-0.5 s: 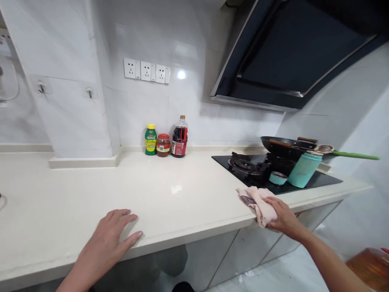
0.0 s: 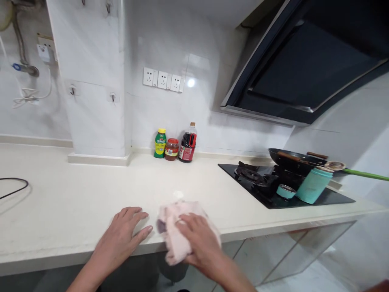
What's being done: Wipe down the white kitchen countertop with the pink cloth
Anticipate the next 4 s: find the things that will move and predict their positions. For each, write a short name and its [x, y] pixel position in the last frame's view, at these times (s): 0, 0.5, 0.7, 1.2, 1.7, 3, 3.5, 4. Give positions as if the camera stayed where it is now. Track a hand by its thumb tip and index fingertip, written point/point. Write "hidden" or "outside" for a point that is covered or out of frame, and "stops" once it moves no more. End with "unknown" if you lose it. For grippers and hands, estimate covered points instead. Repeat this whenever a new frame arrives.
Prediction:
pink cloth: [181, 227] [190, 196] [206, 185] [138, 196] hidden [244, 232] [275, 224] [241, 231]
left hand: [149, 229]/[148, 218] [146, 227]/[145, 217] [148, 225]/[146, 218] [141, 217]/[134, 209] [140, 219]/[138, 213] [192, 237]/[193, 217] [195, 236]/[198, 217] [193, 238]/[196, 219]
right hand: [175, 260]/[174, 228] [189, 198]/[182, 189] [204, 184]/[208, 178] [126, 214]/[126, 196] unknown

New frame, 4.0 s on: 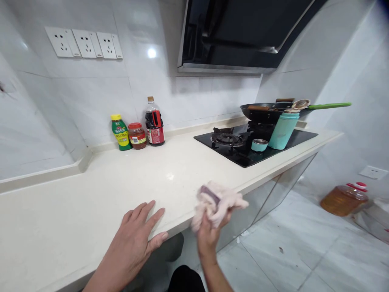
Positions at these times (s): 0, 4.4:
pink cloth: [218, 204] [196, 200]
left hand: [163, 236]/[165, 212] [38, 282]/[51, 261]
right hand: [204, 215]/[225, 206] [195, 198]/[197, 195]

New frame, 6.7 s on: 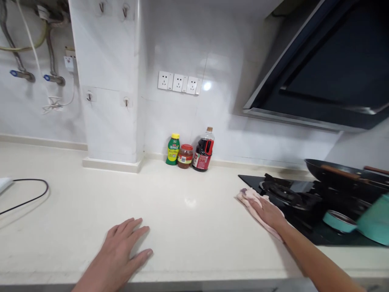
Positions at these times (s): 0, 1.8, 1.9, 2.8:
pink cloth: [255, 205] [302, 257] [290, 257] [160, 255]
left hand: [148, 252]/[149, 231] [148, 246]/[150, 228] [148, 247]/[150, 229] outside/[175, 262]
right hand: [251, 201]/[249, 197] [319, 261]/[309, 244] unknown

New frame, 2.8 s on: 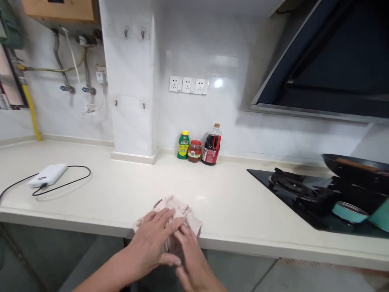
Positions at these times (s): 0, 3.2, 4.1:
pink cloth: [171, 216] [101, 214] [202, 199]
left hand: [179, 270]/[183, 222] [112, 208]/[116, 198] [209, 192]/[206, 185]
right hand: [180, 259]/[176, 231] [235, 207]/[228, 204] [244, 205]/[241, 203]

